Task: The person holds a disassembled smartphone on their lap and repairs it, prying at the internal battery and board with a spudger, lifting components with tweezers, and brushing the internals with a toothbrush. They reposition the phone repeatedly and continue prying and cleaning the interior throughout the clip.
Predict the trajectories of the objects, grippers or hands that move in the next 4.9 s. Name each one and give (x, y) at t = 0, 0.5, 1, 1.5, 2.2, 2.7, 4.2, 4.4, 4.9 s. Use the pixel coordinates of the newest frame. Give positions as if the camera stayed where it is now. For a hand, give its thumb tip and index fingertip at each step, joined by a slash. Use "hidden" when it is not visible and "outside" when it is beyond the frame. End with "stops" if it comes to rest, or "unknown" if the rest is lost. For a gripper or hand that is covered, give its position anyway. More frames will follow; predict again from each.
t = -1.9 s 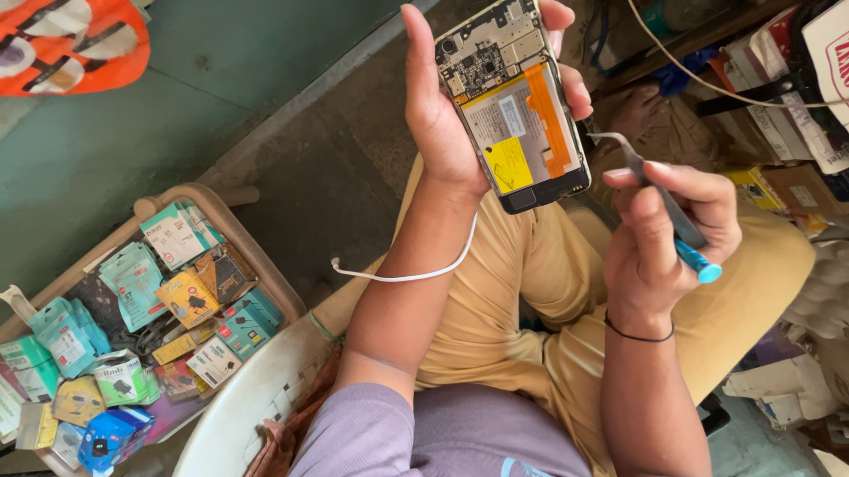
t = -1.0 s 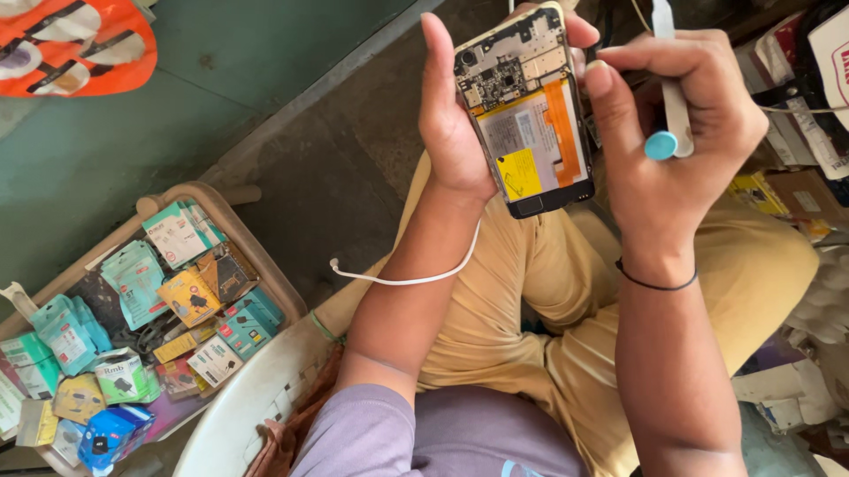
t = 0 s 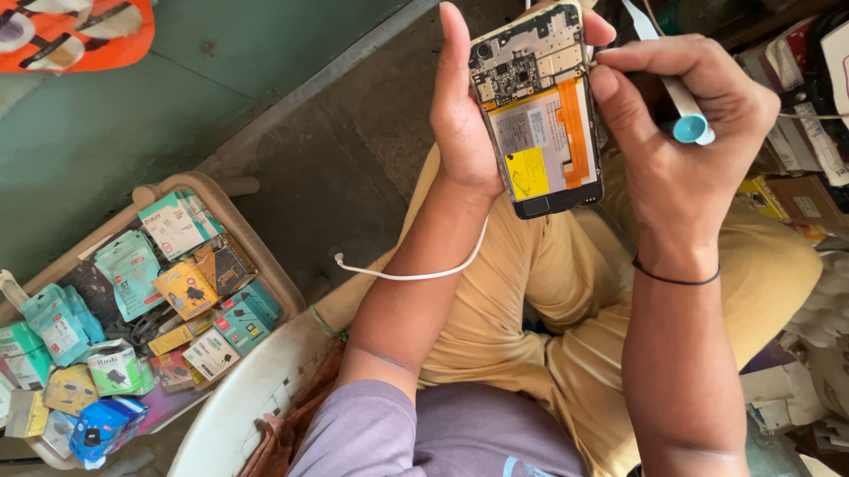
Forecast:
opened smartphone: (536, 110) (547, 103) (551, 105) (558, 112) (564, 122) (561, 132) (609, 147) (614, 150) (641, 160)
curved metal tweezers: (670, 73) (675, 64) (683, 71) (692, 79) (689, 88) (684, 106) (815, 162) (818, 144) (802, 126)
small screwdriver with blue cap: (687, 129) (701, 130) (707, 149) (710, 166) (703, 175) (702, 182) outside outside (788, 210)
cream toothbrush: hidden hidden hidden hidden hidden hidden (675, 4) (683, 4) (712, 15)
left hand: (431, 17)/(578, 45) (443, 8)/(590, 33) outside/(593, 24) (454, 5)/(599, 31) (463, 14)/(597, 38) (461, 27)/(598, 50) (505, 52)/(657, 79) (513, 58)/(663, 78) (543, 109)/(706, 95)
right hand: (595, 67)/(618, 63) (608, 79)/(627, 66) (612, 100)/(636, 73) (626, 127)/(652, 84) (631, 172)/(655, 98) (624, 202)/(658, 104) (814, 212)/(785, 151) outside/(820, 143) (711, 123)/(734, 127)

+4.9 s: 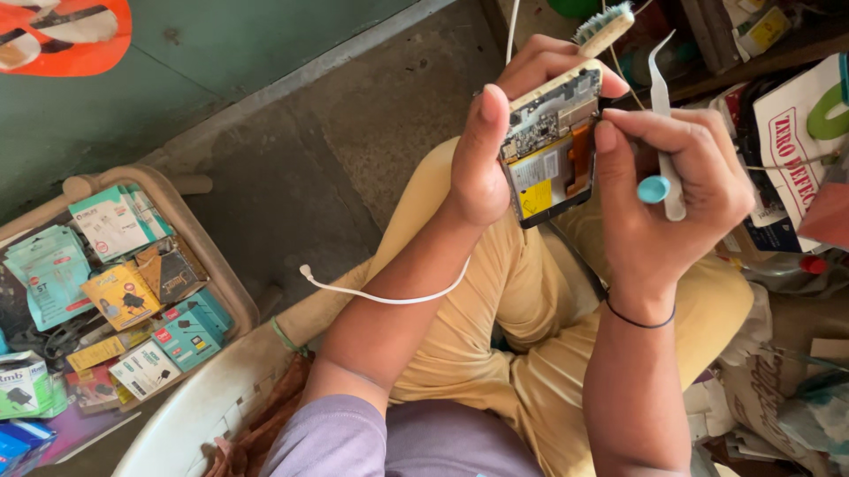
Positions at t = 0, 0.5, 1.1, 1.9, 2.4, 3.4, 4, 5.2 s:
opened smartphone: (552, 143) (562, 142) (569, 142) (573, 140) (577, 143) (587, 140) stops
curved metal tweezers: (662, 127) (663, 131) (670, 128) (678, 109) (681, 108) (683, 103) (686, 103) (704, 102)
small screwdriver with blue cap: (654, 189) (622, 197) (635, 188) (672, 171) (679, 163) (694, 145) (705, 155) (693, 172)
cream toothbrush: (597, 37) (605, 36) (611, 41) (623, 41) (629, 42) (637, 45) (639, 46) (645, 43)
left hand: (479, 94)/(600, 100) (502, 113)/(608, 97) (514, 125)/(613, 96) (520, 129)/(623, 102) (526, 130)/(629, 100) (544, 133)/(648, 86) (540, 137)/(642, 93) (538, 130)/(648, 97)
right hand: (604, 122)/(619, 125) (620, 143)/(626, 123) (617, 141)/(631, 129) (613, 122)/(637, 132) (618, 123)/(639, 129) (621, 117)/(652, 125) (625, 118)/(653, 116) (631, 128)/(655, 126)

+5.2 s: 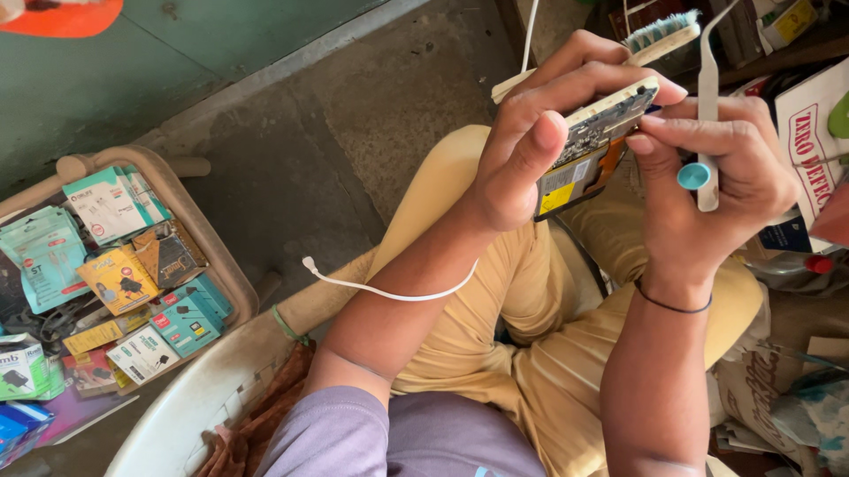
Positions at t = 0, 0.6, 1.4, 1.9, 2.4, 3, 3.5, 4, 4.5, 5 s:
opened smartphone: (593, 146) (593, 147) (592, 148) (597, 149) (602, 150) (600, 148) (580, 148) (588, 159) (609, 155) (603, 155)
curved metal tweezers: (707, 106) (703, 128) (697, 146) (691, 160) (693, 155) (683, 152) (667, 137) (674, 144) (711, 162) (708, 161)
small screwdriver with blue cap: (694, 176) (675, 205) (637, 214) (620, 221) (618, 213) (600, 218) (599, 212) (695, 177) (719, 205) (713, 205)
cream toothbrush: (650, 46) (649, 45) (648, 44) (652, 45) (656, 48) (654, 44) (627, 45) (649, 45) (647, 59) (642, 68)
right hand: (632, 131)/(656, 129) (634, 137)/(654, 134) (637, 133)/(658, 124) (643, 139)/(658, 134) (646, 135)/(659, 131) (634, 142)/(646, 125) (631, 143)/(634, 126) (633, 154)/(644, 148) (651, 165)/(674, 164) (644, 166)/(668, 168)

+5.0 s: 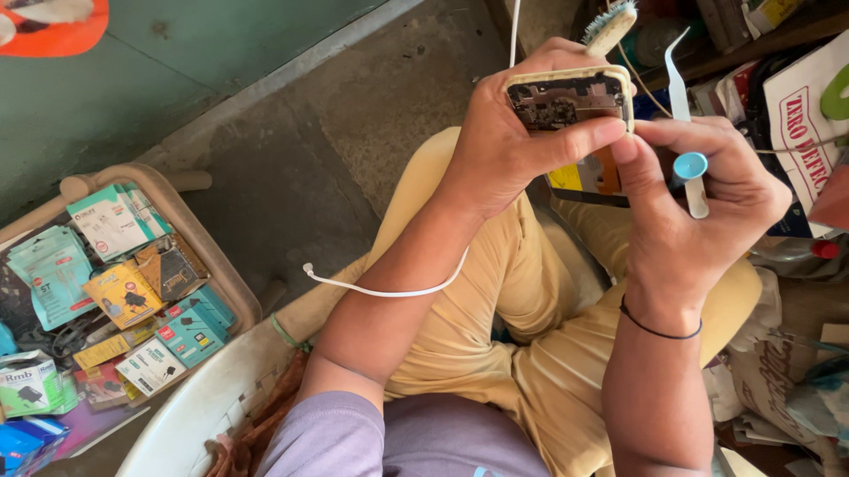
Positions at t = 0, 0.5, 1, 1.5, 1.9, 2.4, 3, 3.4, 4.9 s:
small screwdriver with blue cap: (690, 167) (666, 184) (685, 162) (687, 171) (683, 171) (684, 169) (679, 171) (684, 157) (682, 157)
cream toothbrush: (608, 30) (587, 35) (601, 38) (604, 43) (603, 43) (603, 43) (598, 44) (599, 35) (599, 36)
left hand: (607, 132)/(606, 105) (594, 124)/(586, 116) (605, 135)/(596, 118) (605, 146)/(599, 119) (603, 144)/(597, 121) (606, 142)/(600, 115) (599, 140)/(590, 128) (600, 126)/(594, 116) (603, 123)/(593, 115)

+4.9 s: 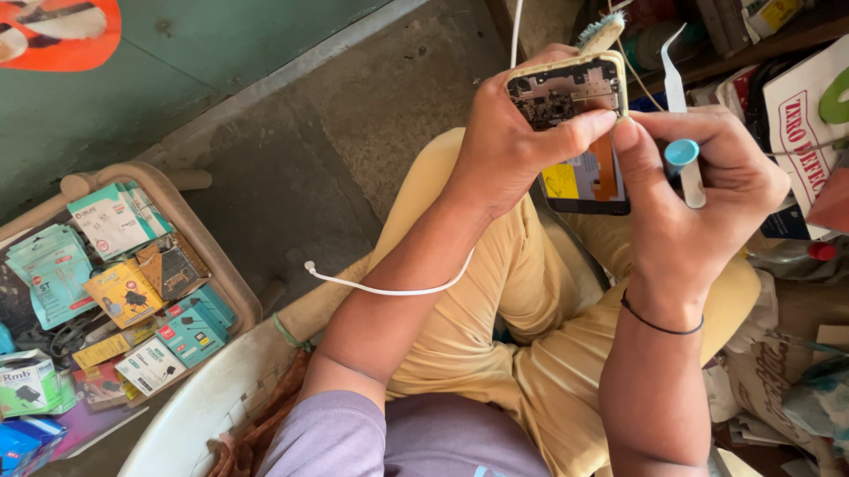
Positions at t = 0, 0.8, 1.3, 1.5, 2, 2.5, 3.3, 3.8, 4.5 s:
opened smartphone: (574, 117) (573, 115) (560, 138) (561, 136) (562, 140) (557, 135) (547, 136) stops
curved metal tweezers: (678, 111) (667, 108) (658, 134) (655, 124) (655, 109) (649, 109) (644, 121) (637, 126) (643, 132)
small screwdriver with blue cap: (681, 155) (688, 134) (682, 120) (666, 125) (686, 119) (683, 113) (671, 150) (669, 173) (675, 190)
left hand: (604, 122)/(594, 113) (601, 111)/(599, 95) (500, 39)/(597, 76) (504, 43)/(596, 77) (507, 37)/(604, 79) (502, 32)/(597, 72) (488, 35)/(587, 69) stops
right hand: (623, 118)/(641, 122) (626, 113)/(636, 115) (619, 112)/(618, 114) (616, 103)/(621, 103) (621, 93)/(626, 94) (614, 103)/(622, 97) (605, 150)/(619, 115) (605, 173)/(618, 123) (610, 195)/(626, 137)

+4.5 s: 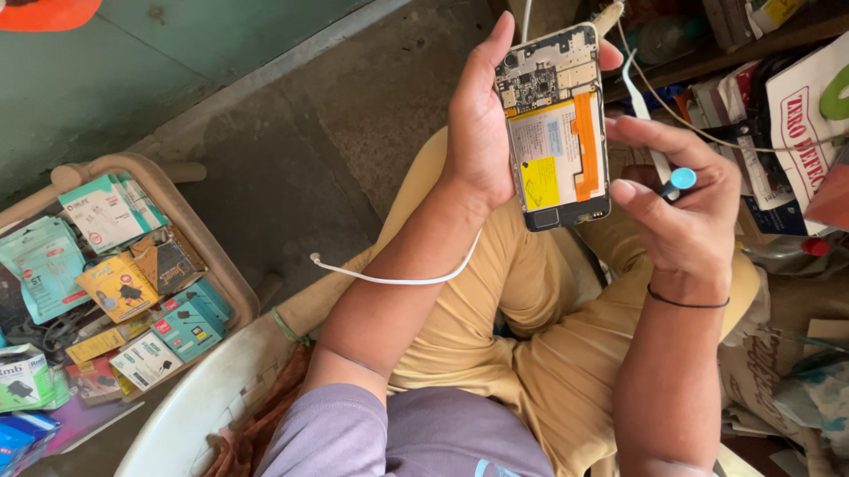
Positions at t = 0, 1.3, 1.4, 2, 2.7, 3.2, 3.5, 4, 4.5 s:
curved metal tweezers: (647, 125) (634, 162) (628, 176) (576, 161) (568, 147) (568, 141) (568, 143) (572, 171) (579, 169)
small screwdriver with blue cap: (678, 183) (663, 273) (676, 271) (598, 267) (594, 257) (597, 257) (596, 254) (594, 260) (588, 265)
left hand: (499, 20)/(598, 63) (498, 28)/(589, 76) (497, 30)/(589, 74) (497, 33)/(590, 77) stops
right hand: (612, 187)/(630, 129) (631, 213)/(639, 149) (637, 217)/(635, 154) (579, 201)/(586, 160) (575, 187)/(580, 152) (580, 186)/(584, 150) (577, 185)/(581, 149) (574, 194)/(585, 160) (583, 189)/(603, 173)

